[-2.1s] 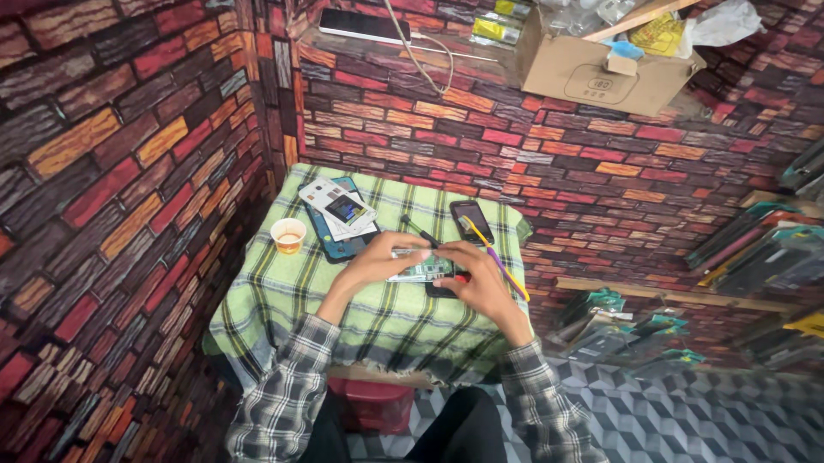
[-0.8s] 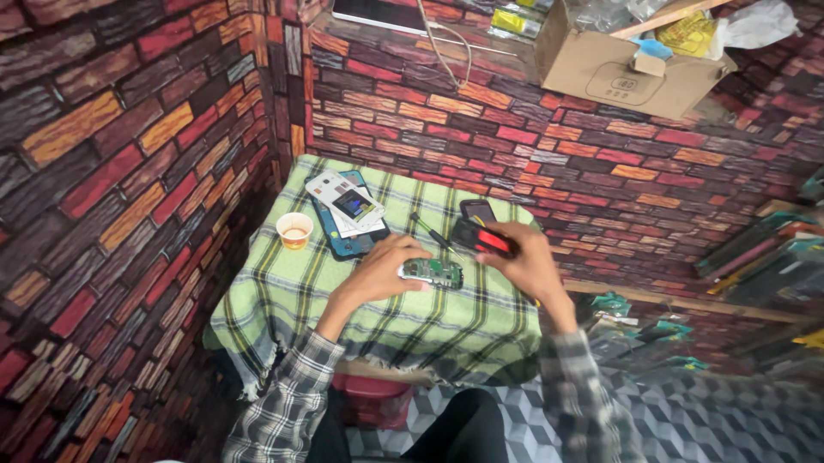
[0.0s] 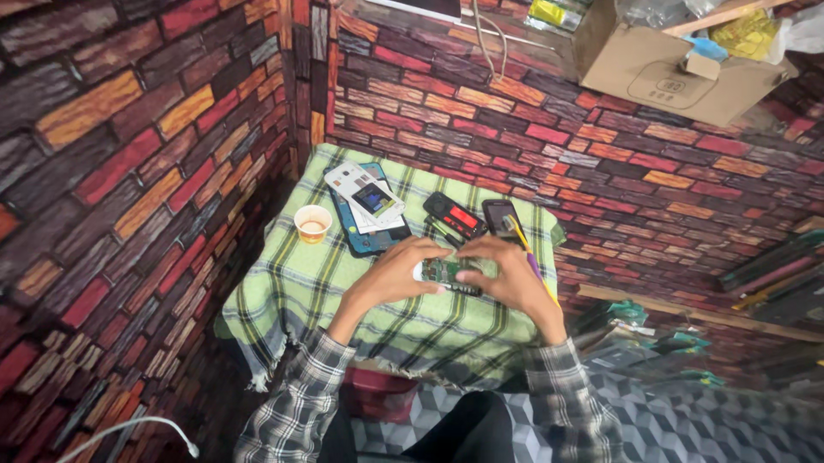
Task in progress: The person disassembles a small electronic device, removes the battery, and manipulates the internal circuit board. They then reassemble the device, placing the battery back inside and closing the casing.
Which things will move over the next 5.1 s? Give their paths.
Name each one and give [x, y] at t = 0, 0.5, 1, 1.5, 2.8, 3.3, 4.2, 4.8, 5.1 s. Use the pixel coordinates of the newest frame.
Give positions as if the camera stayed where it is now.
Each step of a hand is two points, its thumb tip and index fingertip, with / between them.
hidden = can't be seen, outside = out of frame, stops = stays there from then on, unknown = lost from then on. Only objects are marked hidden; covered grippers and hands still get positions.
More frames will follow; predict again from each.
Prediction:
opened phone with green circuit board: [448, 274] [454, 275] [455, 280] [455, 277] [445, 284] [419, 285] stops
black phone casing with red label: [455, 216] [455, 216] [455, 216] [455, 216] [488, 243] [499, 241] [470, 255] [446, 277] [445, 278]
left hand: [440, 294]/[448, 253] [441, 285]/[451, 251] [438, 298]/[449, 254] [441, 299]/[446, 281] [448, 292]/[447, 265] [430, 248]/[428, 246] [421, 256]/[432, 241] [416, 252]/[425, 243] [418, 251]/[425, 244]
right hand: [460, 280]/[460, 258] [454, 297]/[455, 268] [461, 304]/[464, 282] [463, 300]/[459, 281] [488, 241]/[483, 226] [533, 230]/[499, 219] [471, 267]/[460, 253] [440, 294]/[434, 266] [437, 296]/[434, 265]

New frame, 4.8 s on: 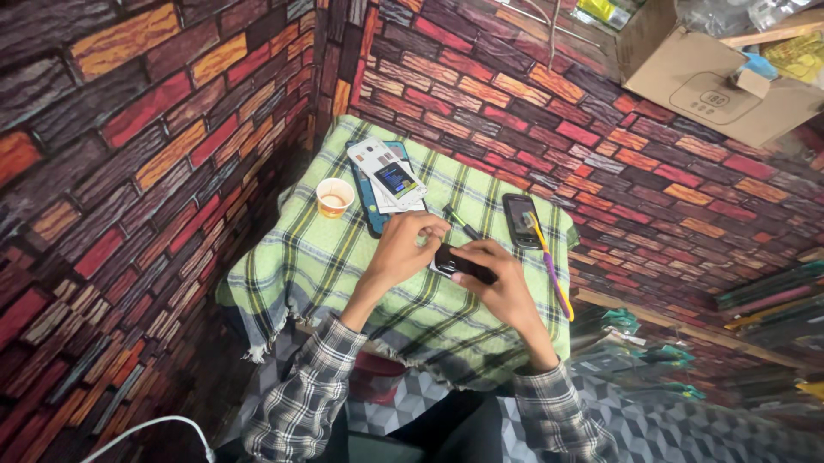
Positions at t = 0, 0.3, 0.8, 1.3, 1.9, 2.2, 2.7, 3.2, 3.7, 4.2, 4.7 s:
black phone casing with red label: [466, 264] [465, 265] [464, 262] [458, 262] [459, 259] [468, 258] [487, 253] [483, 257] [481, 262] stops
left hand: [435, 235]/[445, 226] [437, 234]/[445, 227] [436, 234]/[444, 227] [436, 233]/[446, 225] [437, 234]/[446, 227] [438, 227]/[450, 221] [441, 247]/[448, 240] [435, 278]/[443, 268] [441, 270]/[442, 264] stops
right hand: [455, 280]/[453, 251] [452, 281]/[453, 250] [451, 279]/[451, 249] [445, 281]/[446, 249] [442, 279]/[441, 252] [456, 272]/[454, 244] [480, 260]/[472, 241] [477, 266]/[472, 247] [473, 275]/[469, 250] [470, 277]/[468, 250] [466, 282]/[465, 253]

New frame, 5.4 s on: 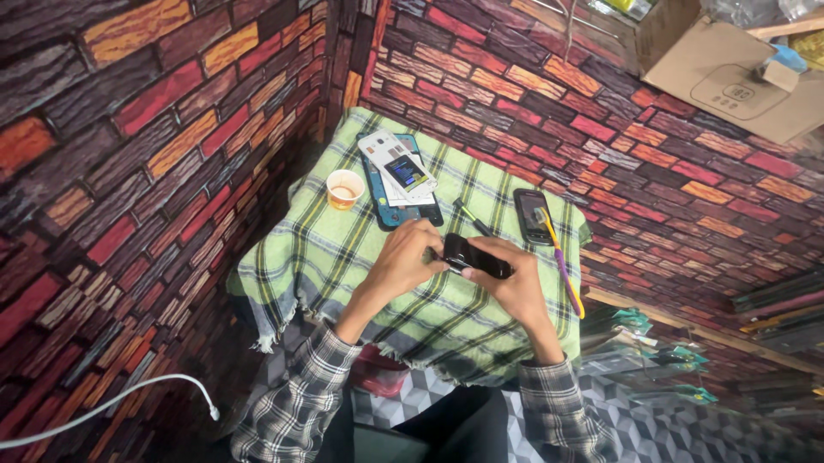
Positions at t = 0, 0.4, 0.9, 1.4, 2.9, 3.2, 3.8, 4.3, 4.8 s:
black phone casing with red label: [476, 257] [490, 245] [516, 235] [524, 240] [486, 245] [476, 252] [472, 252] [467, 254] [462, 256]
left hand: [446, 266]/[438, 253] [446, 268]/[440, 259] [448, 267]/[443, 259] [447, 267]/[442, 260] [459, 243]/[459, 230] [455, 239]/[445, 227] [451, 242]/[435, 213] [443, 243]/[430, 209] [426, 251]/[438, 219]
right hand: [465, 275]/[471, 242] [482, 259]/[482, 235] [541, 219]/[523, 205] [534, 223]/[519, 227] [478, 253]/[477, 233] [465, 264]/[467, 230] [465, 266]/[465, 231] [463, 268]/[467, 234] [460, 273]/[463, 241]

